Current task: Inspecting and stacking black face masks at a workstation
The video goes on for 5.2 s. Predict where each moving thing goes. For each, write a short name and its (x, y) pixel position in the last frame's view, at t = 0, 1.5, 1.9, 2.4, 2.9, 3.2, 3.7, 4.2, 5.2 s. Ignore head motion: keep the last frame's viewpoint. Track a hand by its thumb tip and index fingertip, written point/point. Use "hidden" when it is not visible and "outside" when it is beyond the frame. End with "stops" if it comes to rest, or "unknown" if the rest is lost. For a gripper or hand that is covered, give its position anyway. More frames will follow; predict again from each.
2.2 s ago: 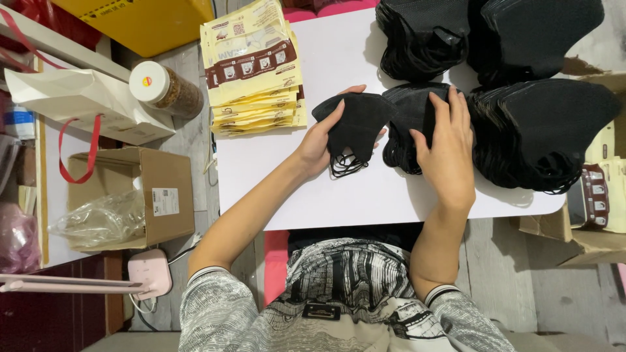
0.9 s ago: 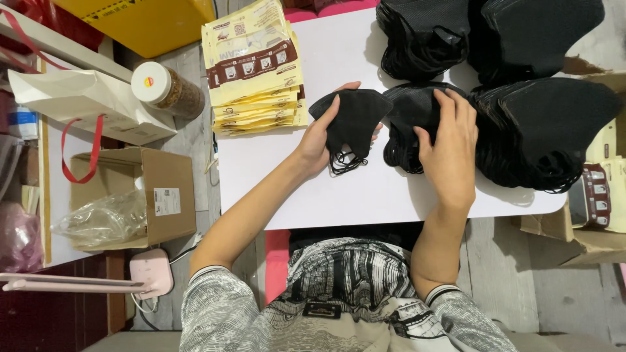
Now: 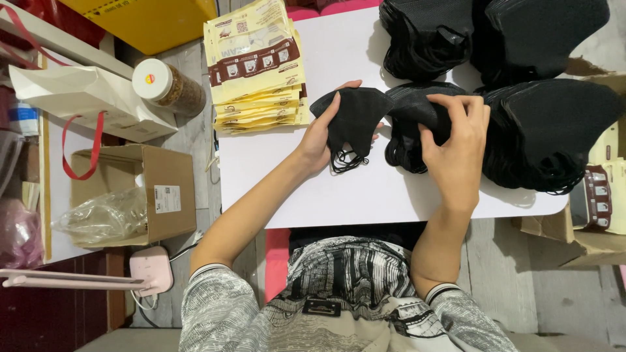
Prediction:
black face mask: (423, 115) (425, 125) (429, 125) (435, 134) (437, 137) (434, 144) (421, 143) (371, 193) (354, 146)
left hand: (341, 94)/(363, 83) (340, 94)/(363, 83) (339, 94)/(362, 83) (339, 94)/(359, 84) (338, 94)/(360, 86) (339, 94)/(360, 86) (335, 93)/(357, 84) (338, 96)/(365, 87) (338, 98)/(374, 98)
right hand: (422, 128)/(429, 99) (433, 117)/(457, 91) (437, 113)/(448, 115) (466, 113)/(467, 116) (477, 115)/(476, 125) (475, 118)/(473, 127) (460, 127)/(455, 122) (393, 177)/(388, 176) (387, 142)/(395, 138)

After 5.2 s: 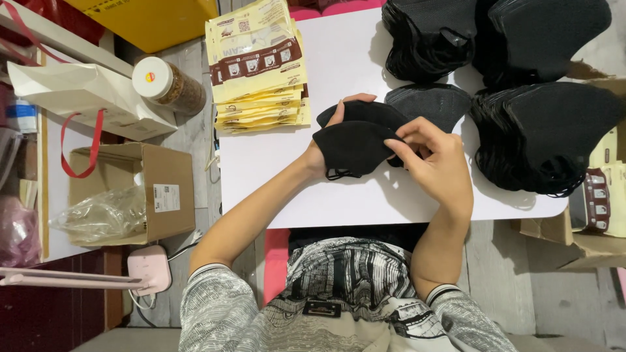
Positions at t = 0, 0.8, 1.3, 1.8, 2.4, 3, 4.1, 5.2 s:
small bunch of black face masks: (362, 114) (363, 132) stops
black face mask: (356, 147) (361, 139) (365, 138) (365, 139) (365, 136) (365, 135) stops
left hand: (340, 98)/(376, 99) (298, 105)/(385, 106) (345, 123)/(382, 105) (362, 121)/(382, 106) (354, 114)/(381, 105) (355, 112)/(379, 102) (343, 102)/(374, 95) (366, 113)/(389, 98)
right hand: (389, 143)/(397, 139) (392, 129)/(409, 132) (394, 128)/(415, 131) (396, 127)/(416, 132) (397, 127)/(406, 122) (398, 127)/(403, 125) (396, 129)/(402, 132) (401, 128)/(408, 135)

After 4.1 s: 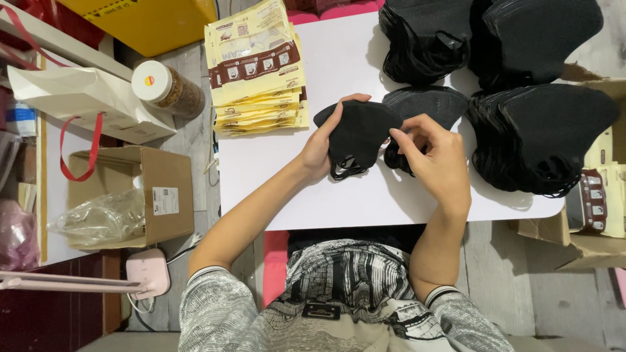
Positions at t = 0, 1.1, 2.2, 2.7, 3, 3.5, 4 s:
left hand: (341, 104)/(370, 97) (363, 115)/(385, 100) (352, 112)/(373, 93) stops
right hand: (393, 131)/(399, 134) (398, 129)/(405, 137) (416, 115)/(420, 118) (411, 123)/(428, 111) (413, 127)/(433, 104) (411, 135)/(433, 102) (410, 137)/(435, 101)

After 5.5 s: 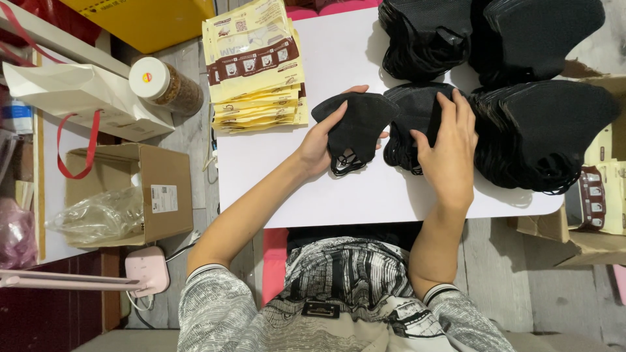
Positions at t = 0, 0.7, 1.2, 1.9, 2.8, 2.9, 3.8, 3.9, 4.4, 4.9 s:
black face mask: (419, 114) (425, 118) (430, 116) (444, 133) (393, 187) (388, 185) (361, 162) (360, 157) (358, 145) (359, 141)
left hand: (349, 104)/(370, 89) (347, 102)/(368, 88) (343, 97)/(365, 85) (341, 97)/(360, 86) (341, 97)/(364, 86) (341, 97)/(364, 86) (344, 100)/(369, 91) (344, 99)/(370, 92) (347, 102)/(372, 96) (340, 102)/(378, 103)
right hand: (413, 133)/(439, 96) (416, 132)/(435, 108) (422, 125)/(448, 103) (427, 148)/(481, 122) (427, 167)/(415, 166) (420, 168)/(408, 170) (389, 150)/(379, 147) (389, 147)/(380, 143) (389, 134)/(390, 131) (388, 129)/(400, 131)

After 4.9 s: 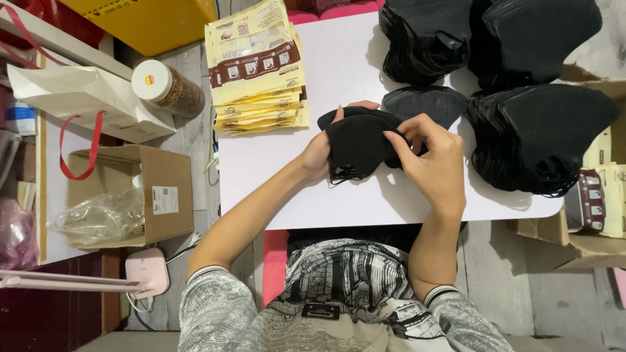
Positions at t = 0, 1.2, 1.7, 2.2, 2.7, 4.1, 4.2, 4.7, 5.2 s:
small bunch of black face masks: (360, 123) (360, 138) (360, 136) (363, 138) (363, 138) (351, 126) stops
black face mask: (359, 143) (360, 143) (361, 139) (364, 142) (364, 142) (351, 126) stops
left hand: (341, 104)/(378, 105) (355, 122)/(380, 115) (349, 117)/(378, 113) (360, 129)/(378, 114) (360, 134)/(377, 116) (339, 101)/(363, 92) stops
right hand: (388, 131)/(400, 133) (387, 129)/(410, 132) (389, 130)/(400, 144) (391, 128)/(400, 144) (391, 128)/(401, 144) (415, 114)/(425, 111) (418, 114)/(427, 108) (413, 123)/(435, 98) (413, 128)/(435, 97)

